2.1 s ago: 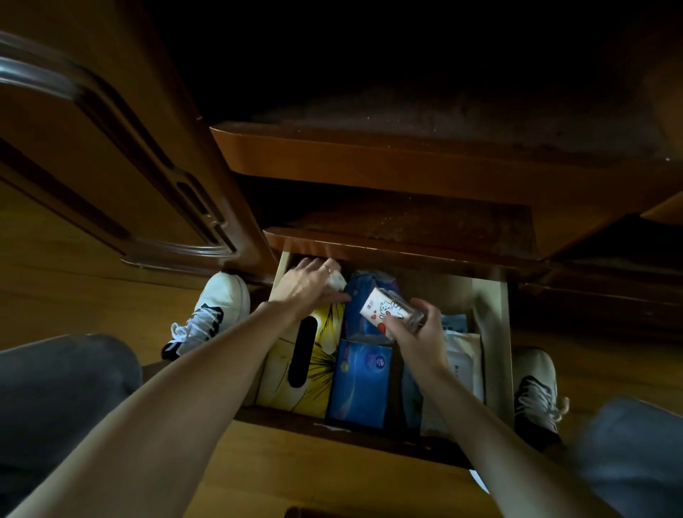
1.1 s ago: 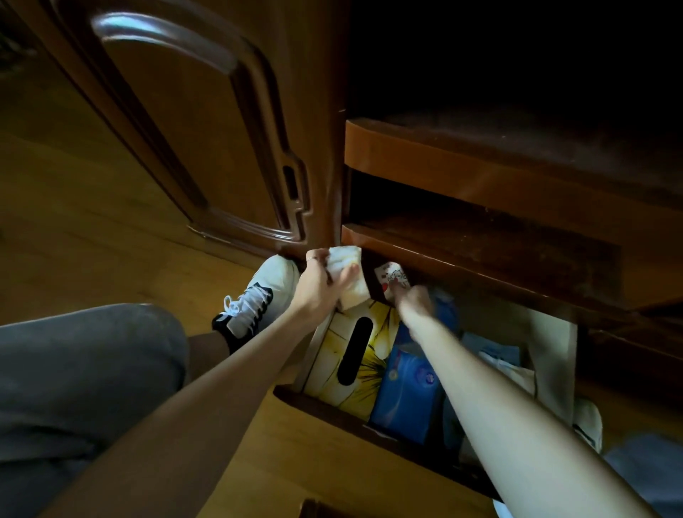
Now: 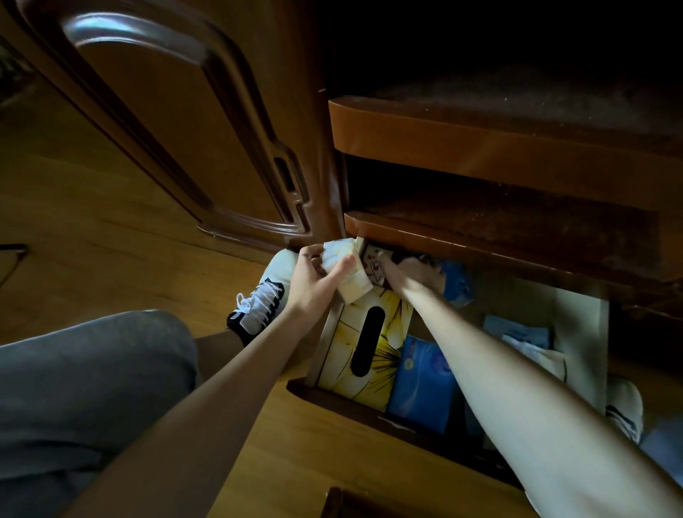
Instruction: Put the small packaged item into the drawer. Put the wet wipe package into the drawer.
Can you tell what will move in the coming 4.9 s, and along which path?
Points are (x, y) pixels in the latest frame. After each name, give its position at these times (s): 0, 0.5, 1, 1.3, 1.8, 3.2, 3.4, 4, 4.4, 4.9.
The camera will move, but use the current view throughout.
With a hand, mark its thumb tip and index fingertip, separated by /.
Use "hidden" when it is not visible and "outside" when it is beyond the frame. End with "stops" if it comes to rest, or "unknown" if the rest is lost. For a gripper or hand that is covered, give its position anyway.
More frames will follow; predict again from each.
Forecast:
small cream tissue packet: (347, 269) (380, 284) (438, 288) (421, 272) (394, 275) (408, 283) stops
left hand: (350, 258)/(325, 248) (381, 261)/(366, 265) (385, 252)/(368, 266) (359, 289)/(355, 261) (351, 297)/(351, 259) (367, 335)/(352, 298) (372, 338)/(353, 305) (422, 310)/(418, 274) unknown
right hand: (381, 256)/(401, 279) (419, 259)/(410, 260) (439, 279)/(443, 265) (428, 264)/(448, 266) (398, 263)/(414, 257) (455, 325)/(451, 306) (434, 324)/(430, 337) (491, 324)/(471, 301) unknown

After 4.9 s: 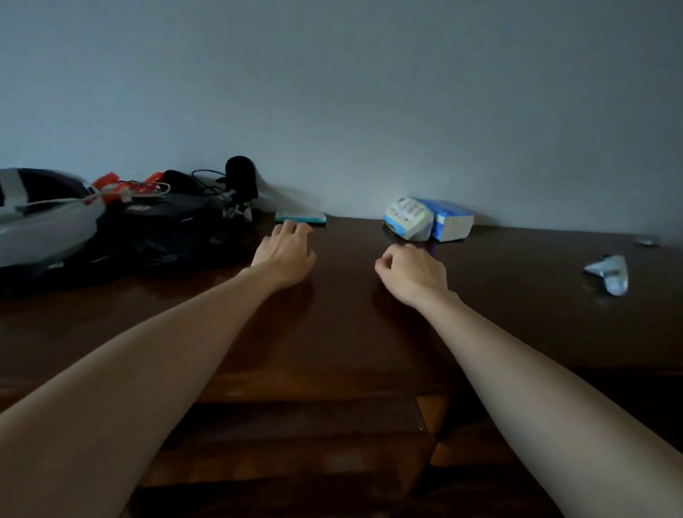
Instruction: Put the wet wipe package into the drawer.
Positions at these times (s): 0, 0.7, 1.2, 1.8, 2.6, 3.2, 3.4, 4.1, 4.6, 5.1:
white and teal wet wipe pack: (301, 218) (306, 222) (283, 250) (321, 469) outside outside outside outside stops
pale yellow and light blue soft pack: (409, 219) (409, 219) (341, 281) outside outside outside outside outside outside outside
left hand: (310, 250)/(308, 232) (325, 232)/(310, 232) (298, 297)/(287, 257) outside outside outside outside outside outside outside
right hand: (379, 258)/(383, 260) (387, 239)/(397, 242) (366, 314)/(359, 288) outside outside outside outside outside outside outside

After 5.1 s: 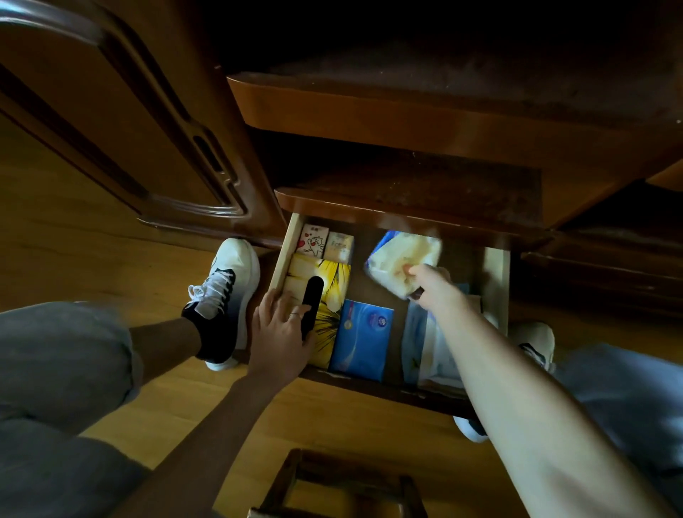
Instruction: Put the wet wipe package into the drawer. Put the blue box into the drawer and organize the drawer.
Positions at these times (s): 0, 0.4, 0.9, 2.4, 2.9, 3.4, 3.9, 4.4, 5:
pale yellow and light blue soft pack: (404, 264) (451, 258) (450, 258) (456, 259) stops
crinkled dark blue soft pack: (384, 245) (435, 277) (452, 288) stops
left hand: (310, 332)/(305, 309) (308, 338)/(302, 316) (312, 334)/(307, 310) outside outside outside outside outside unknown
right hand: (404, 273)/(411, 267) (440, 248)/(437, 261) (410, 282)/(410, 256) outside outside outside outside outside unknown

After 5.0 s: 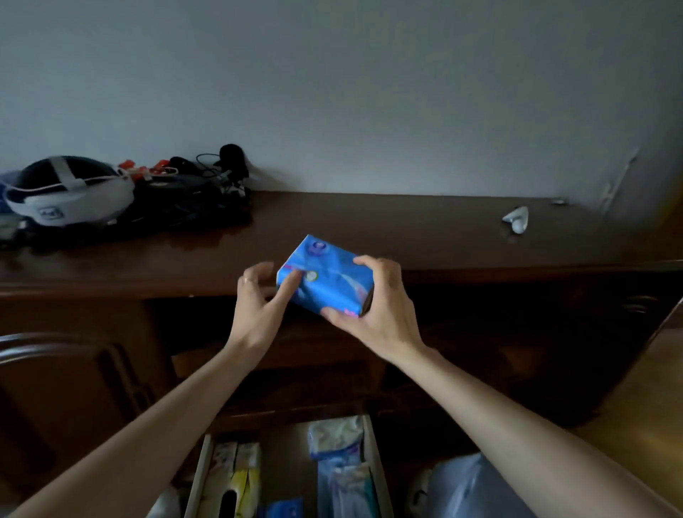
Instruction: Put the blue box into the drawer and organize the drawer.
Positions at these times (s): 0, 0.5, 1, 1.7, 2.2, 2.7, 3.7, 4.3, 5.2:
white and teal wet wipe pack: (353, 492) (353, 492) (353, 492) (353, 492) (356, 513) (359, 517) (353, 456) stops
blue tissue box: (327, 277) (269, 467) (269, 459) stops
wooden drawer: (288, 486) (288, 486) (288, 486) (288, 486) (288, 486) (288, 486) (285, 503) (289, 479) (289, 456)
left hand: (296, 270)/(278, 269) (264, 424)/(269, 437) outside/(234, 517) outside outside/(235, 512) outside/(232, 512) outside outside outside
right hand: (325, 314)/(357, 260) (293, 457)/(297, 455) (296, 456)/(306, 468) (282, 484)/(302, 474) (334, 493)/(341, 473) (326, 511)/(340, 472) outside outside (357, 509)/(377, 480)

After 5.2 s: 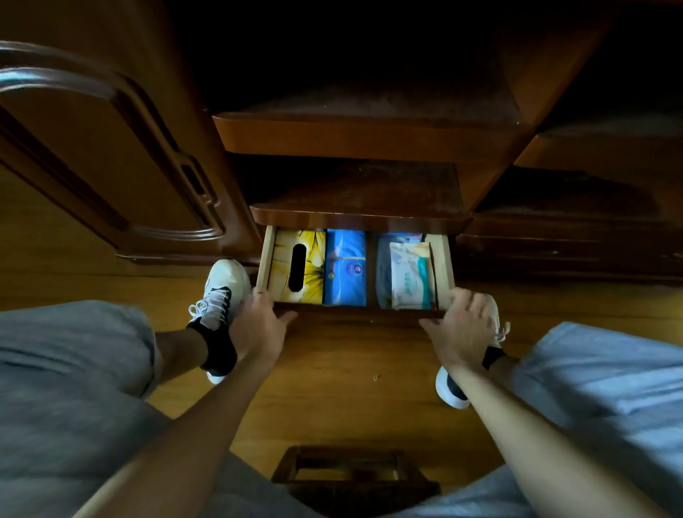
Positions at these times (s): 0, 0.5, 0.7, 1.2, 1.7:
wooden drawer: (356, 262) (358, 256) (358, 252) (354, 236) (355, 238)
left hand: (295, 312)/(269, 301) (286, 292)/(282, 295) (292, 283)/(271, 286) (281, 231)/(297, 236) (291, 249)/(276, 230)
right hand: (422, 320)/(450, 300) (423, 291)/(420, 301) unknown

